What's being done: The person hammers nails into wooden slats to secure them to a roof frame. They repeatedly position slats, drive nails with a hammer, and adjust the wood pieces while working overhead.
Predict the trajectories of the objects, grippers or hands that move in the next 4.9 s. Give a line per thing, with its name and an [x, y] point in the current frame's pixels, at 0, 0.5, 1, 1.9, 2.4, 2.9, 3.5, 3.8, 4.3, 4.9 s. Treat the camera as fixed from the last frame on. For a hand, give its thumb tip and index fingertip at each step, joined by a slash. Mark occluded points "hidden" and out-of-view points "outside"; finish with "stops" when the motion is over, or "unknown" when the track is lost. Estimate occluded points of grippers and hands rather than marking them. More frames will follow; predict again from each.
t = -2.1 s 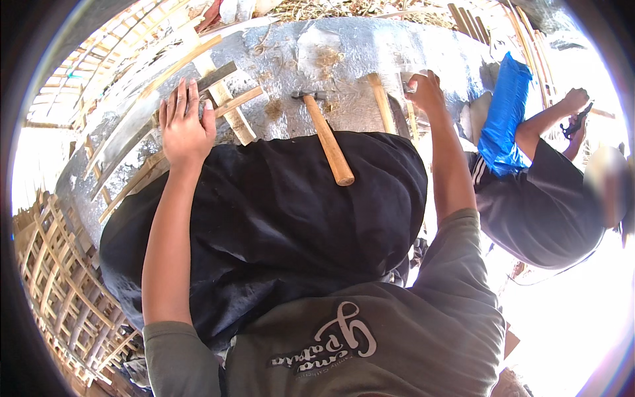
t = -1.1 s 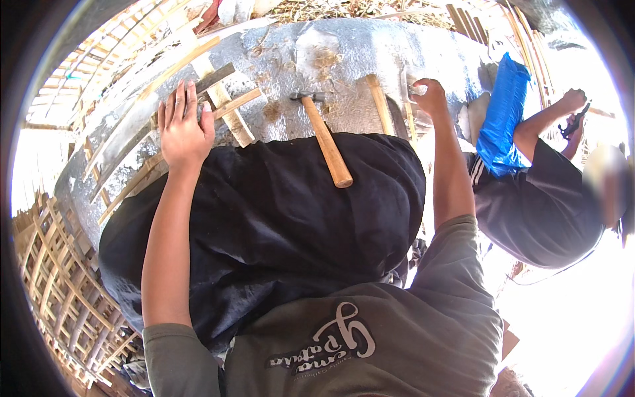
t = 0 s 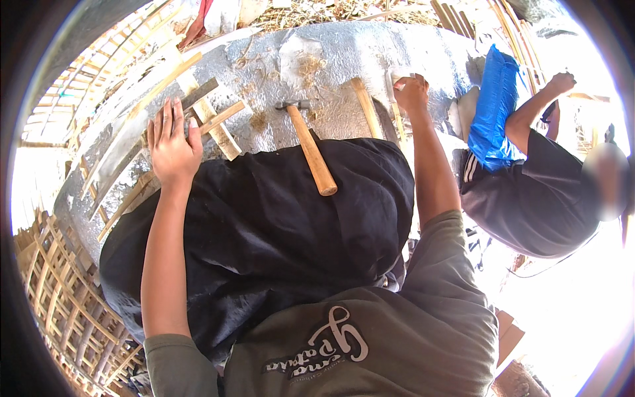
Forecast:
small metal nail: hidden hidden hidden hidden hidden hidden [331, 30] [232, 60] [211, 66] [210, 70]
left hand: [189, 120]/[177, 98] [187, 121]/[176, 99] [191, 120]/[177, 100] [192, 120]/[178, 99] [193, 118]/[179, 99] [194, 118]/[181, 97] [198, 116]/[183, 98] [201, 115]/[184, 96] [206, 112]/[187, 94] [209, 112]/[188, 94]
right hand: [395, 91]/[395, 86] [394, 89]/[392, 86] [397, 85]/[401, 85] [414, 84]/[416, 83] [422, 80]/[423, 81] [390, 57]/[389, 53] [334, 36]/[331, 27] [234, 62]/[229, 57] [215, 70]/[210, 69] [210, 73]/[212, 69]

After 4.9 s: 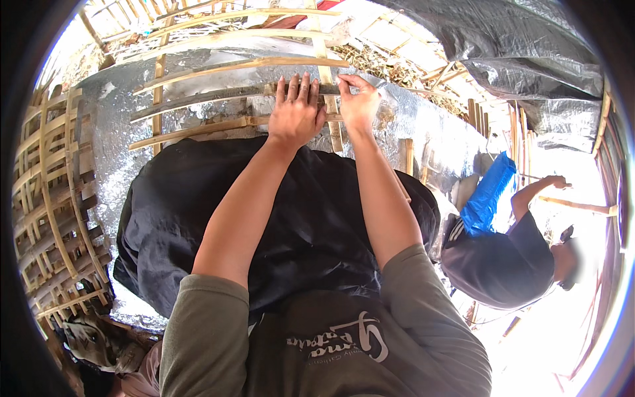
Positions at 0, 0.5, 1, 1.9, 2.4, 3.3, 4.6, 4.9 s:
left hand: [323, 106]/[314, 82] [326, 106]/[316, 81] [324, 107]/[316, 82] [327, 108]/[315, 81] [324, 108]/[315, 81] [326, 108]/[315, 80] [318, 95]/[314, 78] [310, 86]/[309, 71]

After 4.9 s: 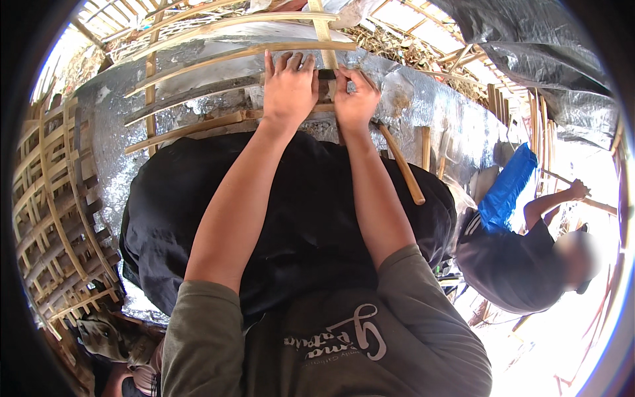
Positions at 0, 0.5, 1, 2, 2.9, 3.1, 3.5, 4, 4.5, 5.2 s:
wooden-handled hammer: [399, 158] [399, 158] [399, 158] [399, 158] [399, 158] [399, 158] [399, 158] [399, 158] [399, 158] [413, 149]
left hand: [312, 72]/[310, 56] [333, 74]/[334, 68] [335, 72]/[335, 71] [331, 74]/[328, 73] [329, 74]/[329, 73] [330, 74]/[331, 74] [331, 73]/[330, 72] [333, 71]/[332, 72] stops
right hand: [340, 73]/[340, 71] [341, 72]/[340, 69] [343, 80]/[341, 68] [345, 125]/[368, 104] [349, 82]/[349, 63] [347, 93]/[338, 67] [344, 95]/[337, 69] [340, 100]/[339, 69] [357, 99]/[365, 78] [407, 146]/[411, 144]

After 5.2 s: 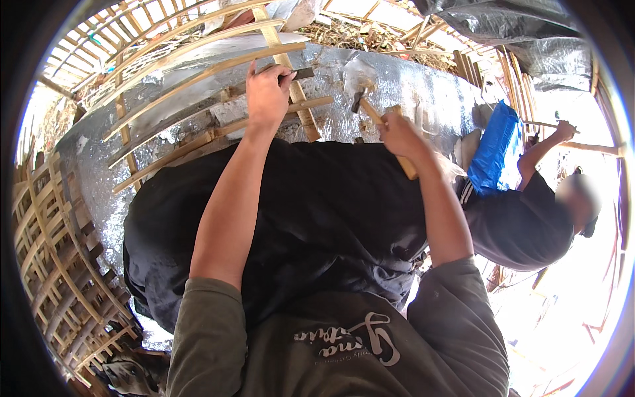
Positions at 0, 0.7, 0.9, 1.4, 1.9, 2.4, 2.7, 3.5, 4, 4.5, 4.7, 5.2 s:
wooden-handled hammer: [384, 129] [361, 76] [358, 77] [345, 75] [339, 79] [340, 86] [330, 90] [332, 88] [337, 63] [331, 71] stops
left hand: [292, 72]/[288, 75] [292, 73]/[287, 74] [291, 74]/[288, 76] [292, 75]/[287, 75] [291, 74]/[287, 74] [292, 74]/[289, 73] [290, 74]/[287, 75] [291, 75]/[287, 76] [291, 75]/[287, 76] [291, 77]/[286, 73] [295, 76]/[288, 65] [286, 89]/[272, 72]
right hand: [378, 128]/[383, 125] [361, 84]/[361, 77] [358, 84]/[359, 74] [346, 81]/[347, 71] [342, 87]/[344, 77] [339, 95]/[342, 87] [335, 99]/[340, 93] [335, 98]/[338, 91] [313, 77]/[337, 65] [297, 79]/[330, 70] [299, 76]/[331, 70] [296, 78]/[326, 74]

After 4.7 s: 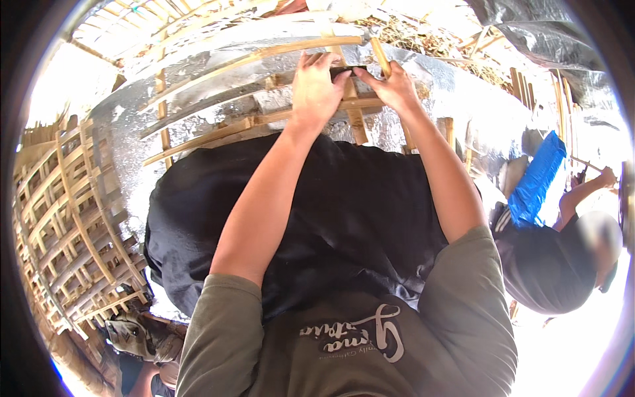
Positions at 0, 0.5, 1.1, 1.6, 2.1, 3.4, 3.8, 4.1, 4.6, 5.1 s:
wooden-handled hammer: [386, 69] [380, 69] [379, 72] [378, 74] [383, 75] [399, 84] [392, 85] [398, 88] [403, 87] [392, 87]
left hand: [346, 72]/[338, 60] [335, 84]/[322, 65] [355, 111]/[348, 71] [361, 112]/[349, 72] stops
right hand: [349, 73]/[384, 70] [346, 74]/[378, 73] [347, 74]/[377, 69] [354, 74]/[378, 70] [368, 68]/[384, 70] [394, 90]/[394, 78] [389, 92]/[388, 77] [393, 93]/[391, 79] [395, 91]/[395, 79] [389, 91]/[389, 81]

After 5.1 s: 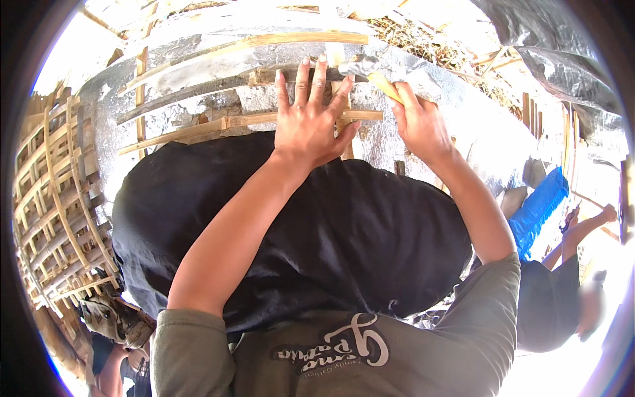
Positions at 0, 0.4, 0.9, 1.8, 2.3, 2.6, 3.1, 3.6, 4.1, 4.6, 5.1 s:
wooden-handled hammer: [399, 97] [400, 94] [404, 97] [404, 106] [397, 97] [393, 111] [392, 96] [405, 99] [391, 93] [392, 99] [404, 96]

